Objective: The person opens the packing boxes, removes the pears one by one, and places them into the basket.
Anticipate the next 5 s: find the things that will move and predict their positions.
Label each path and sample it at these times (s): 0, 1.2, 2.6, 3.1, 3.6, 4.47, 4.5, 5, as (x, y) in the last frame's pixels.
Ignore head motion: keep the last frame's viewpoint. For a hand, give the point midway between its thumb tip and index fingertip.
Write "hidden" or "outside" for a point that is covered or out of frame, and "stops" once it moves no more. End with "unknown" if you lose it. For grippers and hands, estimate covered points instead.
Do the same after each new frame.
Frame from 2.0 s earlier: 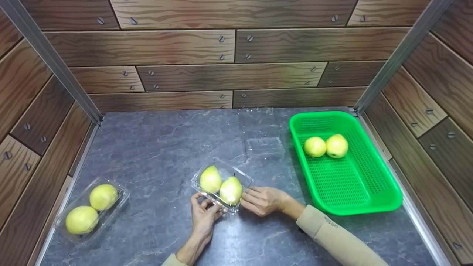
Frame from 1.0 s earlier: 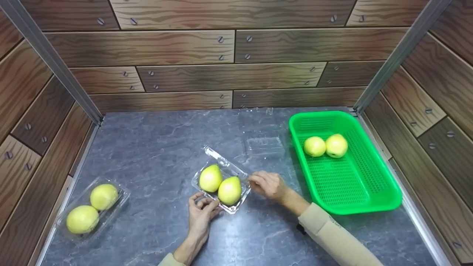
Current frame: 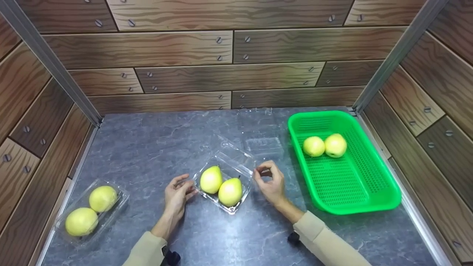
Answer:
clear plastic clamshell box: (224, 177) (221, 176) (216, 178) (216, 177) (214, 178) (210, 181) stops
left hand: (200, 181) (200, 193) (196, 196) (198, 191) (197, 193) (193, 195) stops
right hand: (263, 172) (257, 157) (248, 154) (247, 158) (244, 160) (239, 165) stops

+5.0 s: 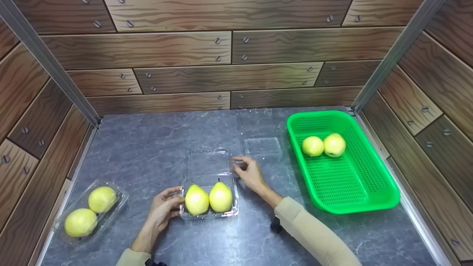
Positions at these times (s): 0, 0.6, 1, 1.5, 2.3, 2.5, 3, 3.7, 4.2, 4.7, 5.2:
yellow-green pear: (220, 198) (220, 198) (220, 198) (220, 198) (221, 199) (220, 199) (220, 200) (220, 200) (221, 196) (223, 194) (231, 192)
right hand: (240, 165) (243, 162) (235, 174) (230, 185) (224, 198) (224, 199) (222, 202) (222, 203) (223, 198) (224, 196) (232, 194)

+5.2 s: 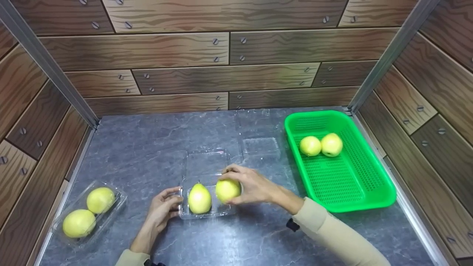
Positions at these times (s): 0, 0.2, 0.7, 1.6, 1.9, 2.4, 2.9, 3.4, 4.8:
yellow-green pear: (228, 191) (234, 188) (254, 182) (298, 165) (313, 160) (327, 158) (334, 159) (335, 157) (337, 153)
right hand: (231, 194) (236, 192) (255, 186) (297, 168) (312, 161) (326, 157) (333, 156) (334, 154) (336, 150)

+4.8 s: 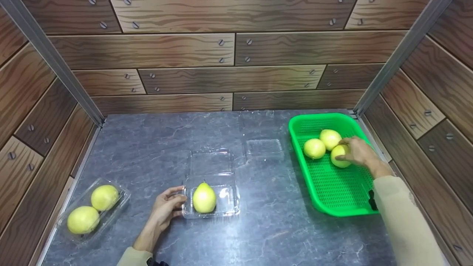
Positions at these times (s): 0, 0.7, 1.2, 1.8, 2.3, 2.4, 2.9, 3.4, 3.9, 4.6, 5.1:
right hand: (341, 154) (336, 143) (310, 144) (280, 157) (251, 174) (245, 178) (225, 190) (218, 195) (213, 196) (208, 198) (205, 199)

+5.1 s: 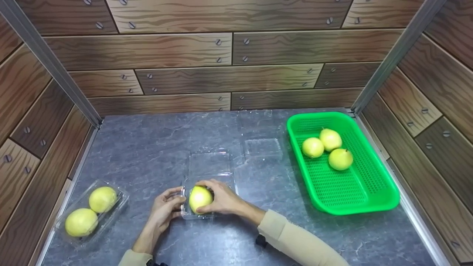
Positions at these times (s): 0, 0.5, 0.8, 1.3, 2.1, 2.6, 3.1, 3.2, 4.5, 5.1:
yellow-green pear: (201, 199) (205, 194) (210, 192) (222, 187) (261, 171) (294, 160) (313, 156) (315, 156) (320, 158) (320, 157)
right hand: (204, 200) (208, 195) (214, 193) (226, 188) (265, 173) (295, 161) (314, 156) (315, 156) stops

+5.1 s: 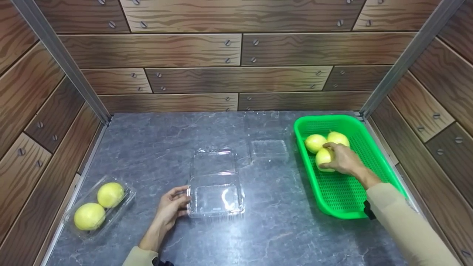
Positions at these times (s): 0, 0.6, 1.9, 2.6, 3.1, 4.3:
clear plastic clamshell box: (216, 183) (215, 183) (216, 181) (220, 178) (223, 175) (222, 167)
left hand: (199, 195) (199, 195) (200, 192) (203, 189) (206, 186) (206, 177)
right hand: (325, 159) (323, 159) (325, 170) (303, 184) (265, 196) (246, 195)

